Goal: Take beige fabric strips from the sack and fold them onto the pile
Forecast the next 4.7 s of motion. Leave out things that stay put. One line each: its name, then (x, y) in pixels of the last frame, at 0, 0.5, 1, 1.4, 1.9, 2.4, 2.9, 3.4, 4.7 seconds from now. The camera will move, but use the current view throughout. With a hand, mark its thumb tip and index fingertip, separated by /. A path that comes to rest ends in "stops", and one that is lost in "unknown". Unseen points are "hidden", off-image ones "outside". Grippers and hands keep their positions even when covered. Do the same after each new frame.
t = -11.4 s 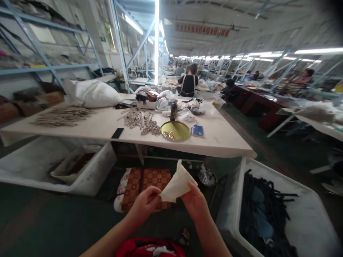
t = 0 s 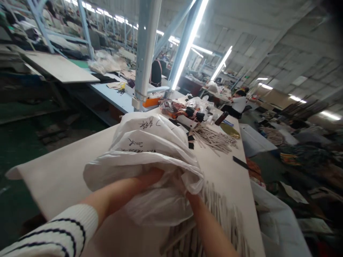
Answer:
large white sack: (149, 161) (156, 167) (164, 174) (163, 177) (166, 177) stops
clear plastic sleeve: hidden hidden hidden hidden (158, 225) outside outside outside outside

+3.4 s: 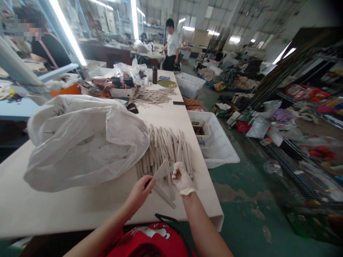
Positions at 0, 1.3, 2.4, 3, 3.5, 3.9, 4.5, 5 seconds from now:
clear plastic sleeve: (176, 168) (134, 192) (133, 189) (182, 181) (174, 169) (167, 168) (165, 172) (162, 173)
beige fabric strip: (160, 172) (144, 184) (138, 173) (113, 198) stops
beige fabric strip: (165, 196) hidden hidden (146, 195) (160, 181) (159, 189) (157, 189) (153, 188)
left hand: (153, 179)/(153, 183) (129, 199)/(130, 207) (136, 175)/(140, 181) (160, 198)/(161, 201) (152, 191)/(153, 194) (151, 196)/(152, 202) (148, 198)/(149, 203) (146, 198)/(146, 204)
right hand: (178, 163)/(177, 167) (138, 181)/(129, 187) (127, 200)/(127, 203) (176, 186)/(176, 185) (171, 168)/(169, 172) (166, 170)/(167, 176) (164, 176)/(162, 180) (159, 181)/(156, 181)

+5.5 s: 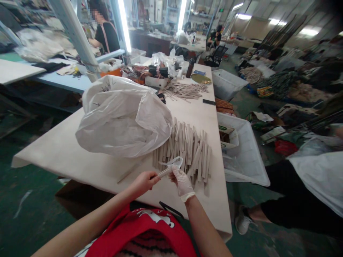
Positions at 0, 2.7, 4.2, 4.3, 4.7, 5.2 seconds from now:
clear plastic sleeve: hidden (143, 147) (178, 161) (178, 160) (170, 158) (173, 158)
left hand: (161, 178)/(157, 184) (145, 140)/(149, 145) (161, 151)/(161, 153) (161, 151)/(161, 153) (159, 161)/(155, 164) (142, 172)/(140, 174)
right hand: (173, 167)/(169, 171) (148, 147)/(145, 150) (175, 156)/(173, 152) (174, 155)/(173, 151) (163, 157)/(162, 155) (169, 155)/(168, 159)

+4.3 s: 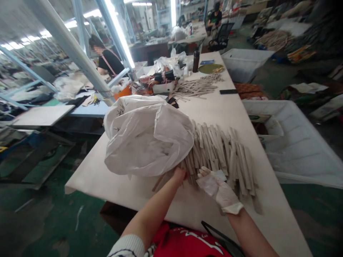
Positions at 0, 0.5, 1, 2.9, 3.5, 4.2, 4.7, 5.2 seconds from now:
clear plastic sleeve: (214, 179) (203, 178) (208, 178) (198, 195) (211, 187) (197, 191) (199, 185) (177, 182)
beige fabric strip: hidden (182, 176) (179, 180) (191, 176) (185, 200) (187, 196) (188, 193) (176, 183)
left hand: (188, 165)/(188, 167) (191, 184)/(188, 188) (176, 204)/(173, 204) (189, 199)/(189, 200) (170, 221)/(169, 210) (174, 216)/(173, 204) (178, 204)/(176, 211) (173, 190)/(173, 195)
right hand: (208, 173)/(204, 168) (195, 178)/(192, 175) (202, 176)/(202, 180) (192, 195)/(188, 193) (207, 187)/(205, 188) (186, 203)/(186, 205) unknown

